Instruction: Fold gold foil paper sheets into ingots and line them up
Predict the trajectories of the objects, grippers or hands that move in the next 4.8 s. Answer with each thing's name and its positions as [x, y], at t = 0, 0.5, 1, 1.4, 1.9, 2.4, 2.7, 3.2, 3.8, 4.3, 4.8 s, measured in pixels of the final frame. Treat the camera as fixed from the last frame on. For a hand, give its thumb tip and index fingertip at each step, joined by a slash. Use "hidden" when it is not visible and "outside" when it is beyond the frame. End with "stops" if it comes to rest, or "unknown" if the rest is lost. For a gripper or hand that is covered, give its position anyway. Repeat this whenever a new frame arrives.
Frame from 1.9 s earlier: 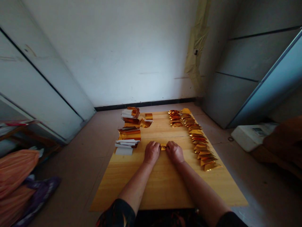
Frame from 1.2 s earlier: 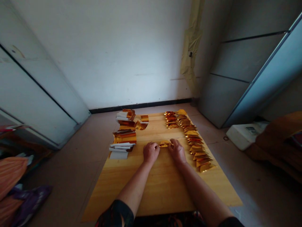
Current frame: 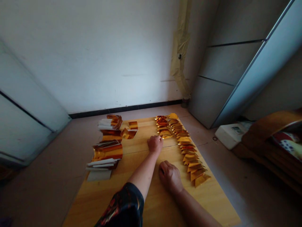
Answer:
gold foil sheet with white back: hidden hidden hidden hidden hidden hidden [109, 159] [117, 153] [126, 150] [148, 166] [149, 168]
left hand: [160, 139]/[161, 141] [161, 141]/[162, 144] [160, 138]/[161, 140] [160, 139]/[160, 140] [147, 161]/[151, 159] [119, 160]/[120, 157] [118, 159]/[120, 160] [117, 156]/[120, 159] [119, 148]/[120, 146] [133, 167]/[131, 160] [141, 188]/[147, 171]
right hand: [164, 169]/[161, 171] [163, 168]/[161, 171] [164, 169]/[161, 171] [164, 168]/[161, 171] [162, 167]/[161, 170] [162, 167]/[161, 170] [162, 167]/[161, 169] [162, 166]/[161, 169] [162, 167]/[161, 169] [156, 165]/[156, 154] [154, 155]/[150, 151]

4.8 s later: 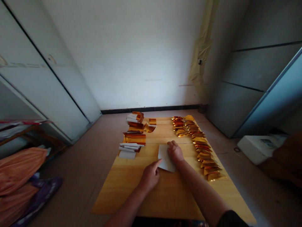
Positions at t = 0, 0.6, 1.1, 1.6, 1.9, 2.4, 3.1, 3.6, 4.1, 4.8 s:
left hand: [158, 171]/[163, 160] [160, 157]/[162, 158] [161, 151]/[160, 146] [161, 151]/[159, 144] [161, 150]/[158, 145] [162, 149]/[158, 146] [160, 151]/[159, 147] [161, 150]/[160, 151] [161, 151]/[161, 151] [162, 158]/[161, 149]
right hand: [170, 149]/[167, 145] [169, 149]/[166, 150] [170, 150]/[168, 146] [170, 148]/[169, 148] [171, 147]/[169, 148] [171, 147]/[169, 147] [172, 148]/[169, 148] [172, 149]/[169, 149] [173, 148]/[170, 145] [167, 158]/[169, 147]

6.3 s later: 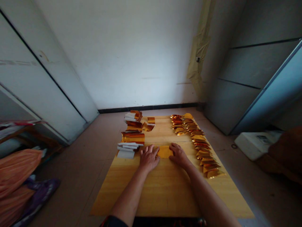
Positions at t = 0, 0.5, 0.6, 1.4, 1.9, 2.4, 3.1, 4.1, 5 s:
left hand: [158, 156]/[159, 148] [159, 158]/[159, 148] [159, 158]/[159, 148] [159, 156]/[159, 149] [160, 157]/[159, 149] [157, 148]/[157, 151] [157, 150]/[155, 152] stops
right hand: [172, 157]/[168, 148] [169, 159]/[168, 152] [169, 158]/[168, 152] [169, 155]/[168, 150] [170, 153]/[168, 151] [170, 150]/[169, 149] [171, 150]/[171, 149] [172, 149]/[170, 149] [169, 151]/[171, 150]

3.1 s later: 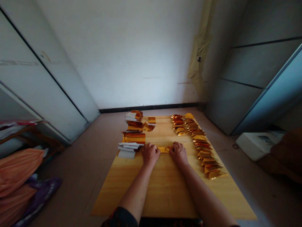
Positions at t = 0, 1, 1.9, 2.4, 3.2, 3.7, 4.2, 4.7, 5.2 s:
left hand: [158, 150]/[156, 152] [159, 152]/[160, 150] [158, 151]/[159, 150] [158, 151]/[159, 150] [158, 154]/[162, 152] [160, 154]/[162, 148] [162, 152]/[163, 152] [161, 149]/[160, 151] [160, 150]/[160, 150]

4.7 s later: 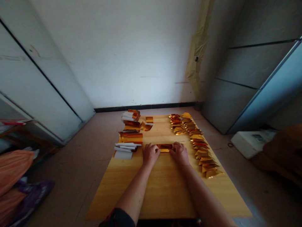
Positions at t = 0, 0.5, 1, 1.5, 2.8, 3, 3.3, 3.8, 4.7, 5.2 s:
gold foil sheet with white back: [165, 148] [165, 148] [165, 148] [165, 147] [165, 150] [166, 150] [166, 150] [166, 151] [166, 155] [166, 155]
left hand: [158, 149]/[158, 151] [158, 149]/[157, 150] [158, 150]/[159, 150] [162, 151]/[159, 150] [155, 154]/[160, 153] [157, 156]/[160, 156] [161, 155]/[160, 157] [160, 155]/[161, 142] [164, 158]/[163, 158] [162, 157]/[162, 156]

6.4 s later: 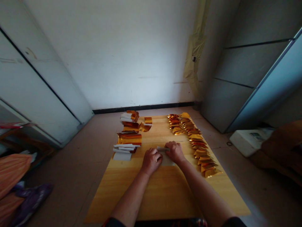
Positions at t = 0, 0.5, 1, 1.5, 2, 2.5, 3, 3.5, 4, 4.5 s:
left hand: [161, 157]/[161, 158] [160, 157]/[161, 154] [161, 157]/[160, 158] [161, 157]/[162, 156] [162, 163]/[164, 154] [163, 160]/[163, 152] [162, 153]/[163, 153] [161, 153]/[162, 154] stops
right hand: [168, 150]/[165, 149] [165, 155]/[163, 155] [168, 158]/[167, 158] [171, 160]/[169, 159] [172, 156]/[169, 154] [166, 157]/[165, 149] [170, 158]/[168, 150] [172, 158]/[171, 153] [172, 159]/[170, 158] [172, 158]/[169, 157]

